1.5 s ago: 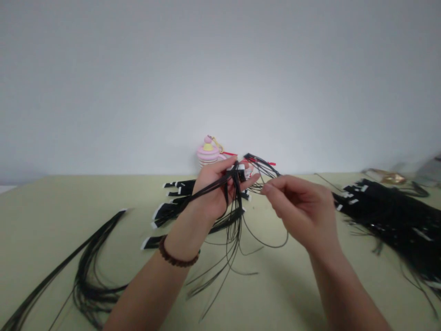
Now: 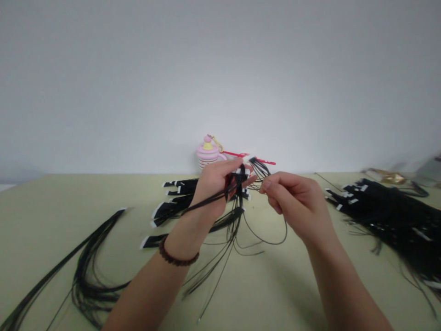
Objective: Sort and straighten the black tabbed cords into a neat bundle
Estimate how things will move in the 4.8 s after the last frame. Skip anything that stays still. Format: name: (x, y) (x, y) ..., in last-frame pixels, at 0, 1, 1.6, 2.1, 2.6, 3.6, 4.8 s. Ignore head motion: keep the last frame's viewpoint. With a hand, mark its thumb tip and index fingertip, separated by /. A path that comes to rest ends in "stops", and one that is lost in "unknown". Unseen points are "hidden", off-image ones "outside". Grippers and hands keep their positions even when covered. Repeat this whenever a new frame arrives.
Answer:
black cord bundle with white connectors: (238, 181) (239, 182) (242, 183) (248, 191) (223, 170) (225, 168) (236, 177)
left hand: (246, 159)/(249, 164) (246, 159)/(250, 167) (249, 160)/(253, 170) (259, 174)/(255, 189) (223, 153)/(224, 153) (223, 152)/(227, 154) (235, 158)/(239, 159)
right hand: (266, 185)/(262, 194) (268, 182)/(263, 193) (269, 183)/(265, 197) (265, 185)/(267, 197) (270, 188)/(272, 195) (277, 182)/(286, 197) (252, 191)/(246, 192)

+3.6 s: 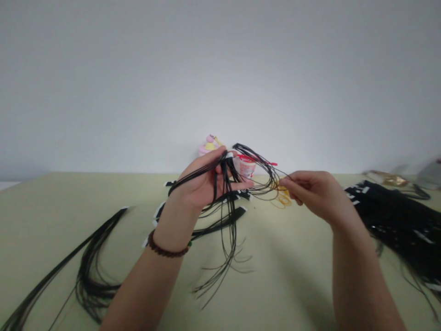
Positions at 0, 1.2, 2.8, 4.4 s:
black cord bundle with white connectors: (228, 168) (239, 177) (245, 181) (255, 186)
left hand: (226, 152)/(230, 154) (238, 158)/(242, 159) (248, 163)/(251, 162) (259, 168)/(263, 173)
right hand: (278, 182)/(288, 197) (255, 191)/(248, 192) (288, 172)/(290, 165) (275, 175)/(271, 185)

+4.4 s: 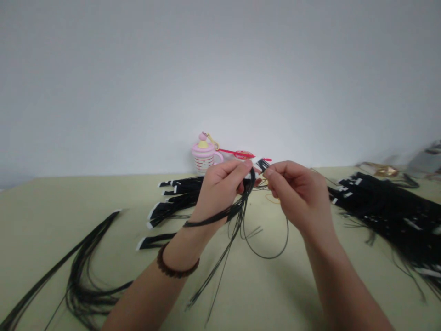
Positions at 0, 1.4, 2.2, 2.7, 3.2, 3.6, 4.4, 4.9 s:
black cord bundle with white connectors: (247, 184) (234, 170) (234, 172) (228, 176) (226, 180) (230, 179) (223, 168) (230, 173)
left hand: (251, 164)/(256, 170) (230, 151)/(234, 154) (227, 147)/(232, 152) (221, 150)/(229, 152) (220, 149)/(234, 163) (226, 152)/(231, 161) (221, 154)/(218, 154) (230, 159)/(229, 156)
right hand: (268, 171)/(265, 182) (284, 162)/(286, 171) (244, 189)/(243, 196) (240, 193)/(233, 189) (234, 197)/(229, 191) (241, 192)/(233, 191) unknown

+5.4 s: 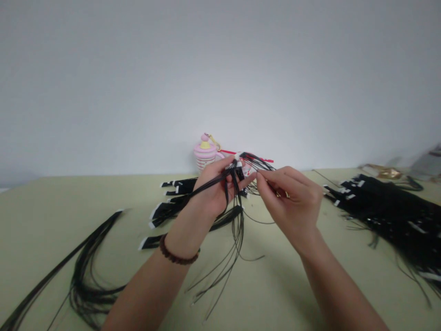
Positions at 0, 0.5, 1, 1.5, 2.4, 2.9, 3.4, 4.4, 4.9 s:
black cord bundle with white connectors: (235, 177) (236, 177) (237, 177) (237, 177) (244, 184) (246, 187) (244, 185) (246, 188) (241, 185)
left hand: (237, 159)/(240, 159) (237, 159)/(241, 160) (240, 158)/(242, 160) (239, 158)/(242, 160) (249, 162)/(250, 175) (253, 167)/(254, 180) unknown
right hand: (264, 177)/(255, 179) (263, 176)/(257, 176) (265, 175)/(258, 177) (264, 175)/(258, 178) (264, 176)/(260, 185) (263, 177)/(260, 188) (263, 177)/(260, 190) (265, 176)/(263, 184) (262, 178)/(260, 185)

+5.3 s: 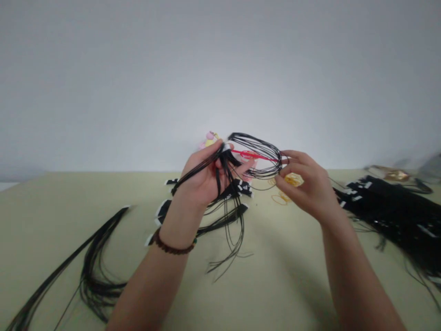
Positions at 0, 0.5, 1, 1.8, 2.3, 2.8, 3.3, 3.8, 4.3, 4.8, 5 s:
black cord bundle with white connectors: (227, 161) (227, 160) (237, 164) (249, 175) (254, 182) (228, 163) (230, 163) (238, 174) (248, 180) (250, 181) (251, 181)
left hand: (220, 144)/(220, 144) (224, 143)/(228, 147) (235, 148)/(239, 154) (251, 149)/(252, 164) (258, 155)/(261, 170) (227, 141)/(229, 149) (227, 145)/(227, 147) (241, 157)/(246, 161) (257, 159)/(259, 172) (259, 160)/(261, 170) (262, 161)/(264, 171)
right hand: (277, 176)/(280, 180) (314, 155)/(305, 169) (278, 170)/(283, 178) (251, 183)/(249, 184) (256, 182)/(255, 187) (284, 189)/(280, 187) outside unknown

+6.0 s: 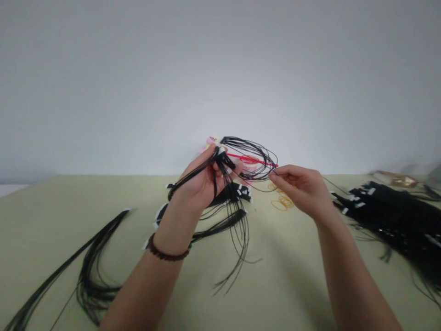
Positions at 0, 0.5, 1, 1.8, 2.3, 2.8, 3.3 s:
black cord bundle with white connectors: (223, 163) (228, 165) (235, 172) (237, 181) (242, 183) (242, 183) (247, 185)
left hand: (216, 148)/(221, 149) (219, 149)/(223, 149) (228, 150)/(233, 151) (231, 154)/(241, 164) (239, 155)/(243, 170) (241, 154)/(247, 166) (245, 161)/(253, 171)
right hand: (271, 178)/(270, 177) (279, 170)/(288, 173) (244, 196)/(241, 198) (244, 194)/(241, 191) (247, 187)/(242, 197) (245, 190)/(240, 195) (251, 190)/(251, 197)

